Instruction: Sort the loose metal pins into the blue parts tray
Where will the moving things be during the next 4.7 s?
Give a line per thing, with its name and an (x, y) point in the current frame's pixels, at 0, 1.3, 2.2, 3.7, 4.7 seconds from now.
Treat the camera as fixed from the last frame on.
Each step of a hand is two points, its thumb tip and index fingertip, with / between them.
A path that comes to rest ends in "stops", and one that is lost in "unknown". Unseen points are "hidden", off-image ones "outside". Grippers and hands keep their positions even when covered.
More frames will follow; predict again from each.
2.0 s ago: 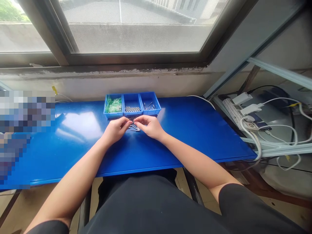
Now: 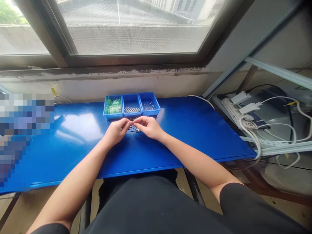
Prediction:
small metal pin: (132, 122) (134, 123) (135, 122) (148, 108) hidden
right hand: (133, 125)/(132, 124) (134, 123)/(135, 126) (136, 119)/(139, 128) (148, 108)/(149, 104) (143, 125)/(138, 122)

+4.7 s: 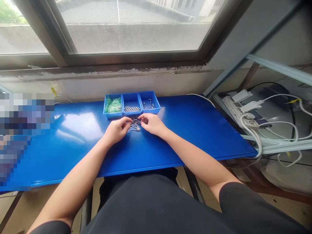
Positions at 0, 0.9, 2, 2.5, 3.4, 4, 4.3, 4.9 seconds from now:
left hand: (130, 124)/(132, 123) (130, 123)/(130, 122) (132, 123)/(130, 126) (132, 124)/(131, 123) (132, 123)/(130, 124) (132, 123)/(131, 122) (132, 123)/(131, 125) (135, 127)/(135, 120)
right hand: (143, 123)/(138, 120) (135, 122)/(136, 118) (135, 123)/(136, 120) (135, 123)/(136, 120) (135, 123)/(134, 121) stops

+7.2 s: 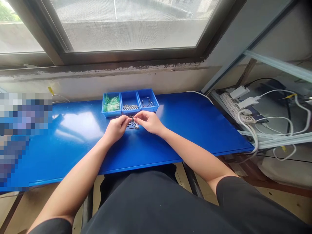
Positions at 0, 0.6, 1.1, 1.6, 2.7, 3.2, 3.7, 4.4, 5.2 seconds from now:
small metal pin: (133, 118) (132, 118) (132, 118) (134, 117) (135, 118) (134, 118) (134, 117) (150, 104) hidden
right hand: (133, 120)/(134, 120) (134, 118)/(135, 123) (133, 121)/(133, 119) (134, 117)/(136, 123) (136, 114)/(139, 121) (135, 114)/(139, 121) (135, 114)/(138, 121) (150, 102)/(149, 108) (148, 116)/(147, 116)

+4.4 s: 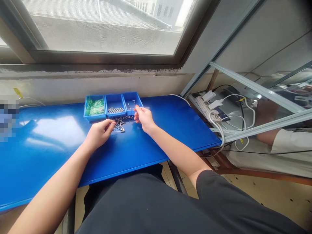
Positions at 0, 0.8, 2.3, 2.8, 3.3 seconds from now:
right hand: (135, 105)/(134, 111) (134, 119)/(133, 119) unknown

